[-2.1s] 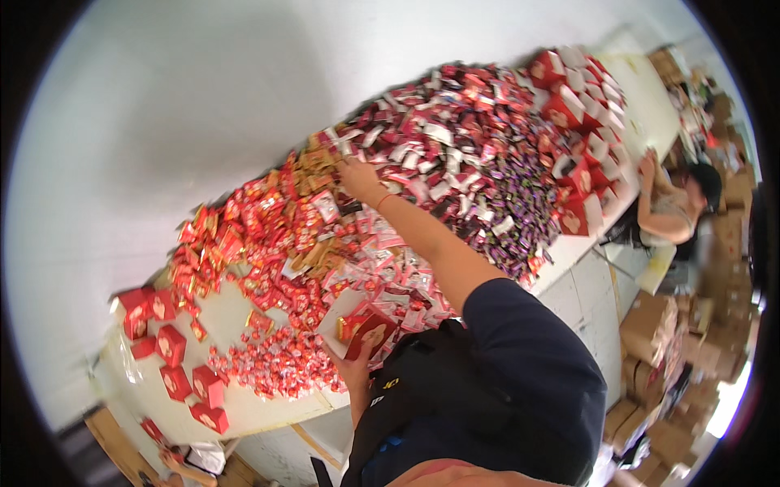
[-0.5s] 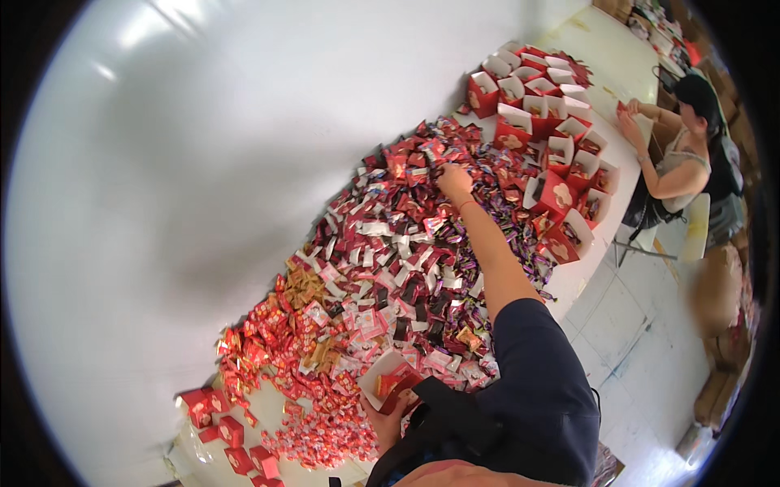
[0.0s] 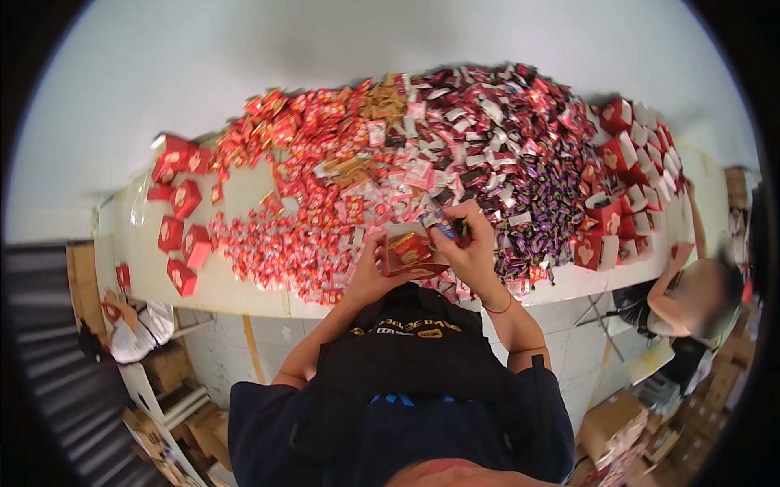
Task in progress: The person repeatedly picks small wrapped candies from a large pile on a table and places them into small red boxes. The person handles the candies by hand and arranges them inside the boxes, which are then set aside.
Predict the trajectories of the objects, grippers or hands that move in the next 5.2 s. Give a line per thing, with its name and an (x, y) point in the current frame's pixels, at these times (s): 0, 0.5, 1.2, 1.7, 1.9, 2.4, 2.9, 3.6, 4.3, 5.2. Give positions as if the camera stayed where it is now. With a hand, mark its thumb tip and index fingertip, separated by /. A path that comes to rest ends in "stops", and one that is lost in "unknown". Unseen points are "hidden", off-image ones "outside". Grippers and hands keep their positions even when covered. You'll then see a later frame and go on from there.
red gift box: (411, 251) (388, 288) (601, 310) (626, 259) (628, 257) (640, 260) (654, 242) (657, 247) stops
red gift box: (595, 252) (595, 252) (595, 252) (595, 252) (595, 252) (615, 247) (628, 235) stops
red gift box: (603, 215) (603, 215) (603, 215) (603, 215) (603, 215) (622, 214) (631, 205) (632, 196) hidden (635, 192)
red gift box: (629, 255) (629, 255) (629, 255) (629, 255) (629, 255) (640, 246) (649, 232) stops
red and gold candy packet: hidden hidden hidden hidden hidden hidden hidden (588, 233) hidden (565, 271)
handful of assorted wrapped candies: (446, 226) (390, 293) hidden hidden hidden hidden hidden hidden hidden hidden
left hand: (414, 275)/(392, 232) (400, 306)/(375, 264) (501, 307)/(506, 287) (525, 303)/(527, 265) (574, 274)/(592, 229) (604, 258)/(622, 218) (616, 244)/(632, 206) (626, 204)/(628, 197) (498, 288)/(498, 285) (335, 255)/(334, 250)
right hand: (435, 234)/(446, 216) (386, 307)/(396, 270) (586, 308)/(593, 319) (607, 263)/(624, 266) (606, 268)/(633, 274) (621, 259)/(635, 255) (639, 244)/(651, 238) (615, 264)/(627, 265) (574, 232)/(584, 224) (560, 266)/(563, 269)

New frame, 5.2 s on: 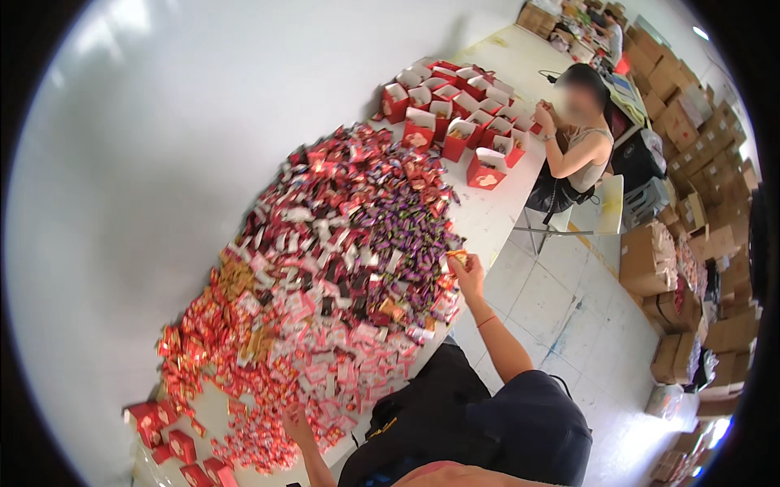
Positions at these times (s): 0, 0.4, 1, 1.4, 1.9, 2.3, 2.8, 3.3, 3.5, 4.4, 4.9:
red and gold candy packet: (457, 258) (490, 176) (501, 159) (508, 155) (471, 112) (468, 119) (468, 119) (468, 119) (468, 119) hidden hidden
left hand: (303, 409)/(299, 407) (397, 348)/(392, 345) (396, 311)/(393, 312) (395, 315)/(391, 316) (391, 343)/(387, 343) (396, 365)/(392, 363) (403, 373)/(399, 374) (408, 368)/(403, 368) (404, 370)/(400, 370) (347, 417)/(346, 418) (224, 472)/(242, 469)
right hand: (451, 258)/(457, 256) (486, 184)/(486, 179) (497, 168)/(506, 165) (506, 163)/(512, 163) (483, 130)/(477, 116) (479, 198)/(476, 187) (454, 196)/(451, 189) (438, 167)/(448, 155) (436, 172)/(444, 160) (398, 285)/(393, 277) (276, 402)/(269, 396)

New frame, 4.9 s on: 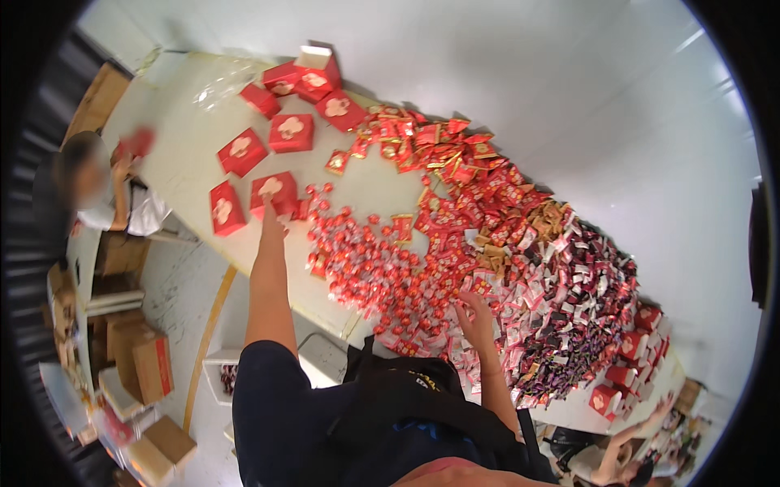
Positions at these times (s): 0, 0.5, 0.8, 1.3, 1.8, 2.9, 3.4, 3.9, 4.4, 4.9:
red gift box: (274, 195) (279, 225) (325, 268) (327, 267) (338, 266) (483, 372) (492, 354) (493, 314) (503, 325) (527, 339)
handful of red wrapped candies: hidden hidden (458, 224) (408, 236) (434, 246) (515, 383) (522, 362) (484, 318) (491, 327) (512, 339)
left hand: (265, 195)/(270, 212) (278, 240)/(270, 236) (325, 290)/(306, 276) (326, 290)/(305, 273) (332, 284)/(313, 265) (461, 378)/(465, 343) (478, 370)/(479, 332) (477, 336)/(464, 301) (481, 344)/(476, 307) (503, 354)/(505, 318)
right hand: (459, 305)/(462, 294) (452, 177)/(464, 161) (446, 222)/(450, 216) (400, 241)/(410, 229) (433, 253)/(443, 246) (509, 387)/(526, 372) (526, 358)/(539, 344) (520, 221)/(525, 215) (546, 271)/(554, 262) (573, 302)/(570, 308)

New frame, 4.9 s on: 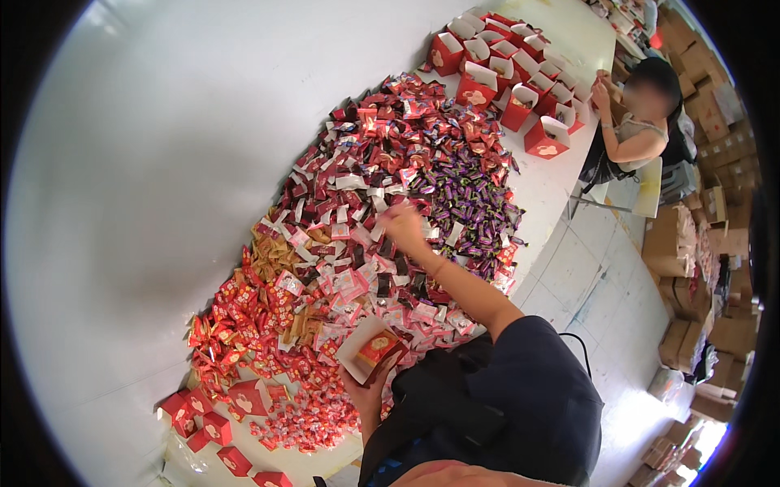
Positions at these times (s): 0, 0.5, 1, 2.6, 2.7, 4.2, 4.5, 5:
red gift box: (372, 351) (409, 320) (412, 318) (535, 174) stops
red gift box: (250, 397) (250, 397) (250, 397) (250, 397) (250, 397) (332, 434) (332, 432) (340, 435)
handful of red wrapped candies: (379, 347) (413, 320) (414, 317) hidden hidden hidden hidden hidden
handful of red wrapped candies: hidden hidden hidden hidden hidden (261, 381) (247, 343) (308, 320)
left hand: (387, 369)/(350, 355) (421, 343)/(383, 326) (423, 341)/(383, 326) (278, 415)/(260, 413) (268, 421)/(247, 411) (353, 434)/(343, 428) (353, 431)/(342, 426) (368, 433)/(350, 430)
right hand: (375, 223)/(387, 222) (426, 183)/(434, 179) (417, 160)/(419, 154) (522, 186)/(546, 193) (462, 206)/(483, 191) (264, 382)/(255, 379) (250, 349)/(243, 338) (309, 334)/(309, 322)

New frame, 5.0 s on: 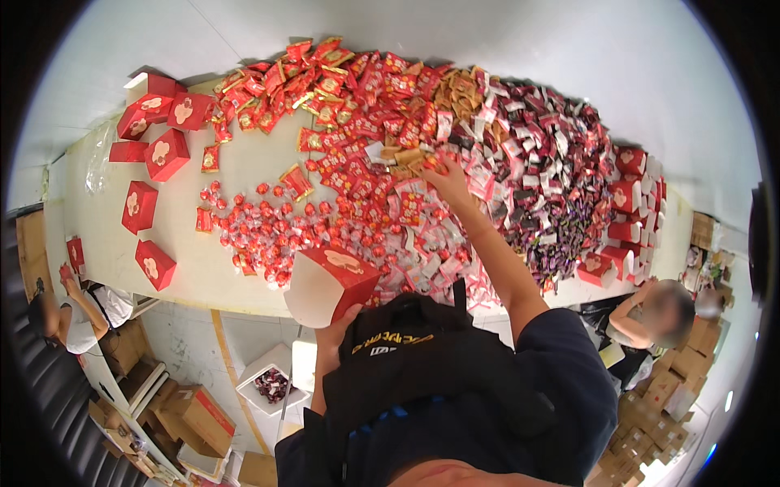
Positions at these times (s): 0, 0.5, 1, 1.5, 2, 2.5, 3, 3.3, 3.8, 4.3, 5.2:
red gift box: (331, 285) (381, 306) (391, 310) (398, 309) (477, 316) (425, 284) (410, 242) (422, 230) (433, 238) (432, 240) (495, 243)
handful of red wrapped candies: (434, 164) (448, 223) (473, 223) (449, 220) (489, 287) (418, 268) (399, 236) (411, 226) (422, 235) (416, 233) (468, 236)
handful of assorted wrapped candies: hidden hidden hidden hidden hidden hidden hidden hidden (465, 139) (528, 226) (573, 201)
left hand: (357, 307)/(337, 287) (399, 325)/(379, 303) (405, 320)/(383, 299) (415, 318)/(385, 290) (472, 306)/(450, 288) (439, 293)/(413, 262) (419, 260)/(396, 243) (432, 249)/(410, 233) (438, 264)/(414, 243) (423, 261)/(407, 240) (476, 265)/(459, 235)
right hand: (421, 173)/(427, 166) (444, 229)/(456, 219) (466, 218)/(463, 217) (447, 227)/(453, 218) (482, 299)/(493, 273) (499, 237)/(496, 237) (452, 118)/(451, 111) (458, 115)/(458, 111) (460, 143)/(465, 134) (529, 220)/(523, 226) (572, 207)/(579, 200)

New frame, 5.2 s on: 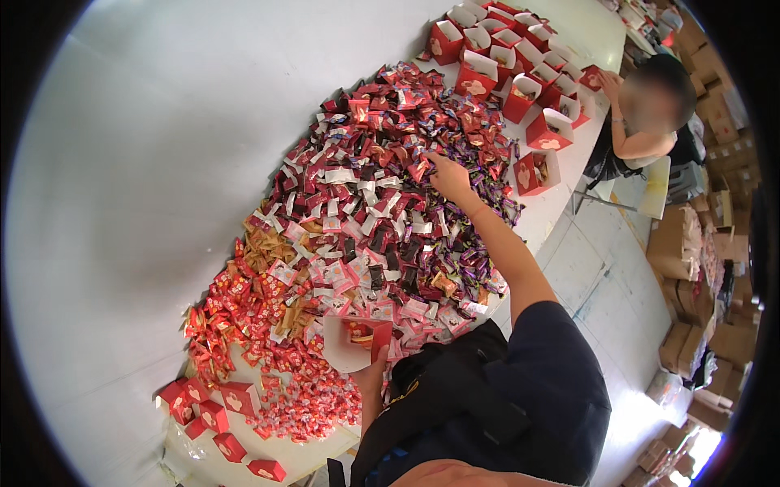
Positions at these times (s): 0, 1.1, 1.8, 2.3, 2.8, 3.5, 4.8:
red gift box: (536, 173) (536, 173) (574, 154) hidden hidden hidden hidden
red gift box: (357, 342) (428, 387) (536, 173) (550, 150) stops
red gift box: (239, 398) (239, 398) (239, 398) (239, 398) (239, 398) (277, 415) (314, 433)
handful of assorted wrapped candies: (430, 168) (425, 367) (528, 175) hidden hidden hidden hidden
left hand: (387, 346)/(357, 338) (458, 365)/(392, 357) (531, 198)/(509, 172) (556, 188)/(546, 177) (317, 371)/(310, 372) (263, 427)/(258, 419) (328, 442)/(314, 428)
right hand: (436, 174)/(434, 159) (444, 398)/(446, 338) (564, 157)/(581, 161) (574, 199)/(568, 198) (432, 261)/(430, 261) (278, 432)/(248, 417) (280, 363)/(268, 351)

